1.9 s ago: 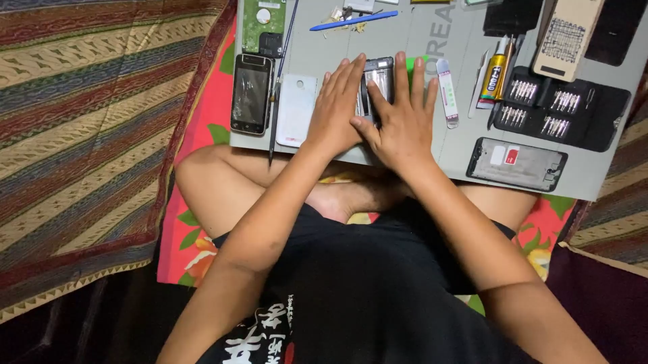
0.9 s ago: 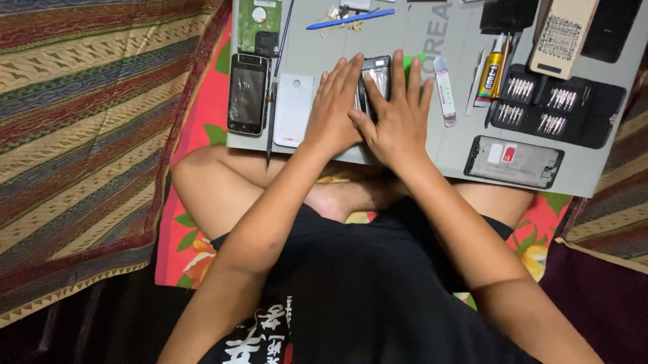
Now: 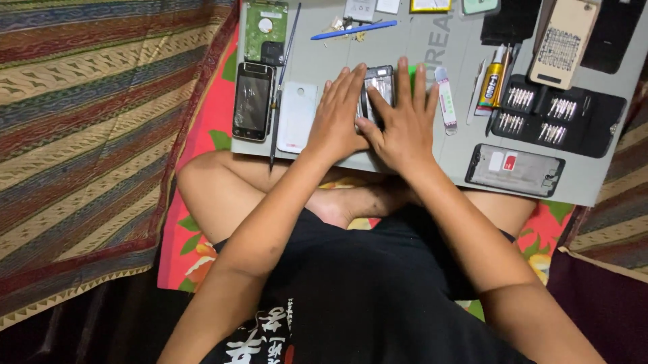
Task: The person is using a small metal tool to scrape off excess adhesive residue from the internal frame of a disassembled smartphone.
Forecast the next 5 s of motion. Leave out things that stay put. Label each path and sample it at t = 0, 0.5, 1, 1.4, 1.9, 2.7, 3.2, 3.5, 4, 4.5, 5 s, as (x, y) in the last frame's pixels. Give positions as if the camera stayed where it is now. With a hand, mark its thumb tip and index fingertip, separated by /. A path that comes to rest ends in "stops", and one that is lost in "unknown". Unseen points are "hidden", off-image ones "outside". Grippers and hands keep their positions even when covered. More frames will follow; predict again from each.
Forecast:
left hand: (371, 136)/(362, 68) (372, 141)/(361, 71) (369, 143)/(363, 72) (376, 138)/(362, 71) (366, 141)/(359, 68) (366, 129)/(362, 70) (364, 123)/(363, 68) (373, 122)/(362, 70) (370, 136)/(361, 69) (361, 132)/(361, 69) (366, 133)/(363, 69)
right hand: (354, 120)/(370, 85) (358, 128)/(369, 89) (354, 125)/(367, 82) (352, 126)/(366, 83) (351, 133)/(367, 97) (349, 114)/(367, 79) (354, 130)/(373, 96) (350, 121)/(371, 86) (358, 140)/(375, 109) (355, 134)/(372, 98) (358, 138)/(372, 106)

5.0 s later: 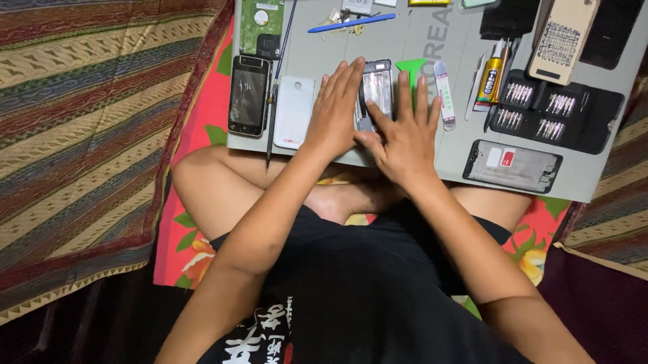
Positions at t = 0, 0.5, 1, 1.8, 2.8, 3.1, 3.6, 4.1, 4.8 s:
disassembled smartphone with exposed silver battery bay: (375, 99) (375, 99) (375, 99) (376, 104) (364, 109) stops
left hand: (362, 127)/(360, 61) (380, 144)/(358, 62) (381, 144)/(360, 62) (381, 148)/(362, 64) (341, 91)/(347, 81) (339, 92)/(344, 82) (340, 92)/(352, 79) stops
right hand: (355, 133)/(369, 100) (389, 116)/(399, 99) (415, 70)/(410, 57) (371, 99)/(377, 65) (366, 86)/(373, 63) (370, 89)/(370, 60) (369, 91)/(369, 63) (365, 91)/(368, 66) (364, 90)/(368, 67)

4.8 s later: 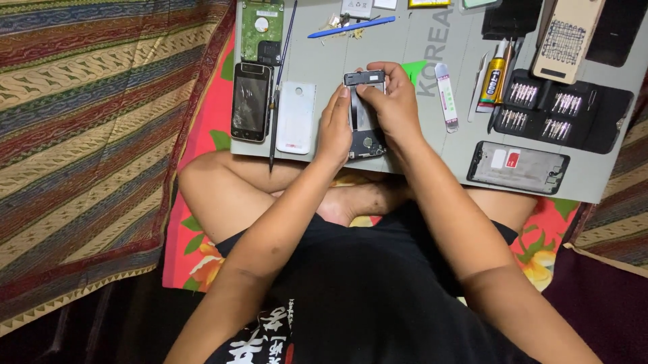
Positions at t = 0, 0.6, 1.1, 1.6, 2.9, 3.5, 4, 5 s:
disassembled smartphone with exposed silver battery bay: (367, 114) (364, 116) (363, 113) (363, 115) (358, 107) stops
left hand: (342, 94)/(354, 82) (342, 94)/(356, 78) (342, 91)/(355, 74) (343, 91)/(359, 77) (373, 92)/(358, 83) (367, 86)/(352, 80) (368, 87)/(353, 75) (370, 82)/(356, 68)
right hand: (365, 92)/(368, 68) (383, 81)/(368, 69) (371, 94)/(370, 61) (368, 94)/(372, 70) (377, 108)/(373, 80) (372, 113)/(371, 87) stops

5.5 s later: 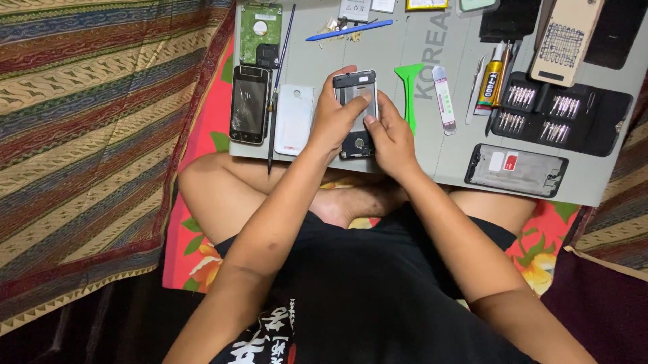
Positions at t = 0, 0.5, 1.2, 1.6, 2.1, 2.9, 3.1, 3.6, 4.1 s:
left hand: (365, 97)/(352, 68) (366, 91)/(354, 69) (367, 89)/(354, 69) (362, 104)/(351, 70) (371, 121)/(353, 65) (366, 88)/(355, 86) (367, 99)/(354, 72) (366, 110)/(353, 71) (369, 91)/(352, 83)
right hand: (373, 121)/(372, 95) (372, 125)/(371, 97) (368, 126)/(368, 94) (368, 147)/(383, 78) (369, 143)/(383, 76) (366, 145)/(379, 82) stops

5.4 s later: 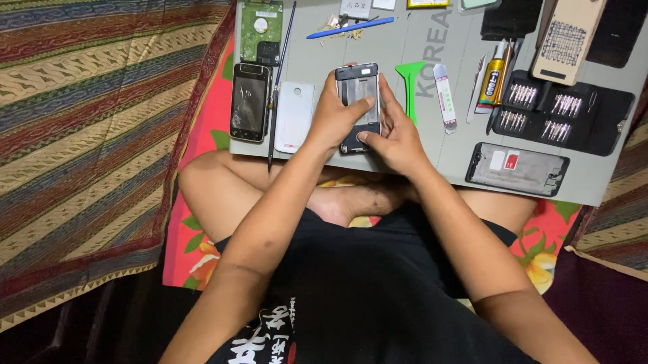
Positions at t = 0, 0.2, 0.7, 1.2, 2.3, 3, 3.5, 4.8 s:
left hand: (366, 103)/(355, 69) (373, 93)/(353, 76) (372, 102)/(353, 73) (369, 85)/(351, 74) (371, 95)/(352, 75) (368, 87)/(352, 77) (369, 91)/(350, 76) (370, 111)/(354, 80)

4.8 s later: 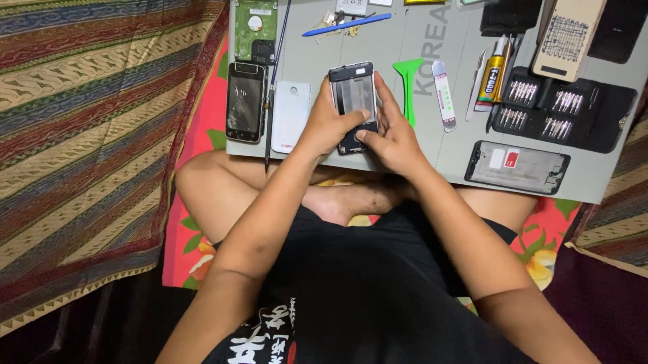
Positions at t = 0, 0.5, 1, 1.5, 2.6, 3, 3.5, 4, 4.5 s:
disassembled smartphone with exposed silver battery bay: (353, 107) (349, 106) (351, 106) (350, 107) (362, 98) (358, 106) (374, 101) (372, 105) (370, 109)
left hand: (369, 111)/(352, 80) (363, 89)/(347, 77) (366, 99)/(346, 78) (363, 92)/(347, 78) (352, 70)/(328, 43) (327, 108)/(326, 88) (351, 120)/(361, 114) (351, 122)/(358, 123) (358, 101)/(344, 140)
right hand: (360, 133)/(378, 73) (357, 134)/(373, 76) (359, 132)/(376, 72) (355, 136)/(375, 73) (369, 127)/(384, 68) (389, 98)/(397, 67) (391, 69)/(380, 55) (387, 72)/(377, 57) (383, 79)/(374, 62)

